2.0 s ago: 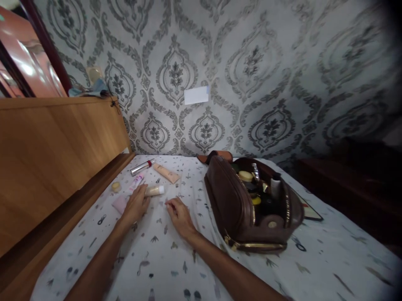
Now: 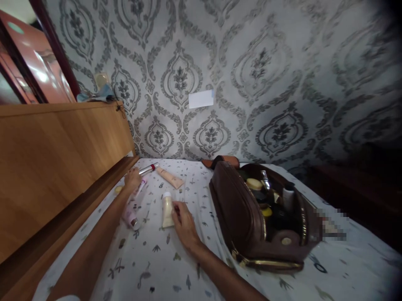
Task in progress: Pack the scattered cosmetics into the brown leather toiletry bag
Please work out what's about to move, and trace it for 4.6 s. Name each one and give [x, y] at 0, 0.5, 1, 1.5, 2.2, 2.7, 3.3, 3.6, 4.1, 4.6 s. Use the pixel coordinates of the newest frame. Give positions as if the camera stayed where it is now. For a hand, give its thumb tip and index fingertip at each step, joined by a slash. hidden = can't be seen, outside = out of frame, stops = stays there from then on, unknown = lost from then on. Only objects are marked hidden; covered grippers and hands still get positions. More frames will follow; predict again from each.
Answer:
silver cosmetic tube with red band: [147, 170] [146, 169] [155, 190] [160, 203] [178, 225] outside [396, 227] [313, 202] hidden hidden
left hand: [143, 173]/[141, 171] [143, 171]/[141, 171] [141, 196]/[141, 187] [144, 199]/[147, 190] [151, 207]/[157, 192] [231, 204]/[248, 184] [234, 198]/[258, 191] [234, 200]/[258, 190] [235, 200]/[261, 190] [233, 201]/[255, 190]
right hand: [174, 211]/[170, 206] [174, 210]/[171, 206] [187, 195]/[181, 198] [184, 204]/[184, 203] [202, 245]/[198, 230] outside [385, 247]/[362, 220] [290, 204]/[285, 195] [254, 188]/[247, 184] [255, 199]/[247, 191]

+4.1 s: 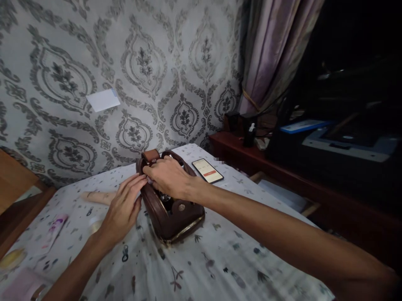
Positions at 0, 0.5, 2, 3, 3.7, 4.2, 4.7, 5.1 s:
long peach tube: [98, 197] [98, 197] [98, 197] [98, 197] [99, 204] [75, 237] [77, 248] [80, 250]
left hand: [138, 196]/[150, 178] [137, 198]/[148, 180] [101, 231]/[112, 216] [92, 240]/[87, 225] [85, 236]/[83, 226] [58, 239]/[72, 232] [60, 249]/[83, 233] [70, 255]/[89, 237]
right hand: [152, 177]/[149, 176] [155, 186]/[150, 182] [120, 259]/[124, 268] [105, 218]/[100, 213] [99, 199]/[105, 206] [72, 255]/[81, 248] [73, 264]/[81, 257] [64, 287]/[83, 255]

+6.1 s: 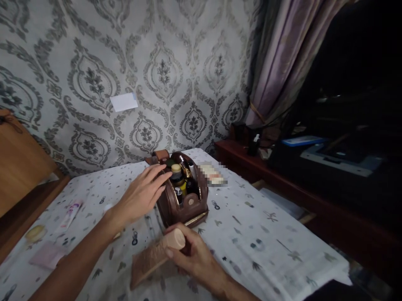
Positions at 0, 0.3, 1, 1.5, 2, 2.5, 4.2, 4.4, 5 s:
long peach tube: [156, 257] [168, 257] [171, 205] [172, 176] [165, 179] hidden hidden hidden hidden
white tube with pink print and cap: [69, 216] [69, 216] [69, 216] [69, 216] [69, 216] [69, 216] [69, 216] [69, 216] [75, 209]
left hand: [162, 186]/[171, 177] [158, 188]/[166, 181] [157, 188]/[166, 180] [157, 189]/[164, 181] stops
right hand: [165, 251]/[167, 242] [175, 271]/[171, 250] unknown

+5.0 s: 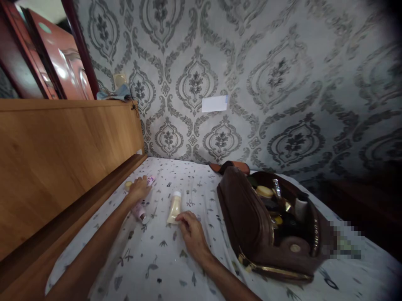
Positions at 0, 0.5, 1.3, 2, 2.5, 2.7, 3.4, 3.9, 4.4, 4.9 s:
white tube with pink print and cap: [150, 181] [166, 191] [185, 207] [181, 202] [179, 198] [178, 198] [188, 207] [187, 220] [189, 226] [189, 226]
pale pink tube with silver cap: [139, 212] [139, 212] [139, 212] [139, 212] [139, 212] [139, 212] [139, 212] [137, 212] [156, 223] [158, 219]
left hand: [150, 186]/[147, 182] [167, 194]/[167, 190] [179, 209]/[182, 208] [173, 203]/[174, 196] [169, 198]/[169, 191] [169, 198]/[169, 194] [150, 189]/[153, 188] [140, 196]/[136, 196] [164, 208]/[164, 202] [131, 188]/[130, 179]
right hand: [183, 223]/[176, 222] [184, 210]/[182, 207] [197, 202]/[196, 204] [194, 203]/[194, 202] [189, 208]/[192, 200] [189, 209]/[191, 202] [199, 199]/[198, 206] [188, 208]/[192, 201] [190, 208]/[192, 205] [195, 207]/[200, 203]

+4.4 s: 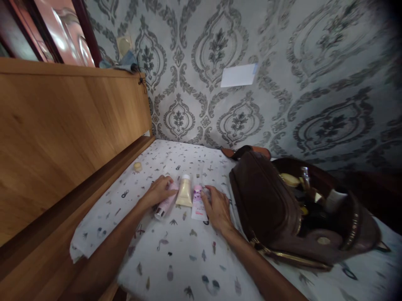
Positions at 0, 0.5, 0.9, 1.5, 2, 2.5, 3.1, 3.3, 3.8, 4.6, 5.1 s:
small round yellow jar: [138, 166] [138, 165] [155, 165] [206, 193] [209, 194] [243, 205] [338, 170] [321, 171] [307, 174] hidden hidden
left hand: [174, 189]/[174, 185] [140, 169]/[140, 160] [156, 162]/[157, 163] [203, 197]/[204, 188] [206, 198]/[203, 188] [206, 200]/[202, 188] [202, 200]/[199, 193] [204, 200]/[200, 194] [204, 201]/[201, 196] [212, 205]/[206, 202] [208, 202]/[205, 202]
right hand: [202, 192]/[204, 188] [207, 191]/[211, 187] [208, 191]/[210, 185] [203, 195]/[202, 187] [209, 194]/[203, 191] [221, 212]/[216, 194] [306, 171]/[303, 165] [294, 173]/[292, 168] [287, 175]/[282, 173] [274, 169]/[270, 168] [274, 169]/[264, 166]

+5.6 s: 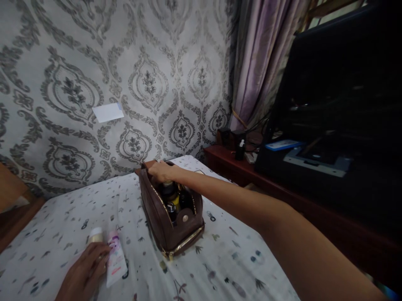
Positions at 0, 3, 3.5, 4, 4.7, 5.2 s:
left hand: [107, 256]/[111, 252] [106, 264]/[112, 253] [105, 260]/[112, 251] [104, 260]/[112, 251] [107, 257]/[112, 250] [64, 251]/[70, 248]

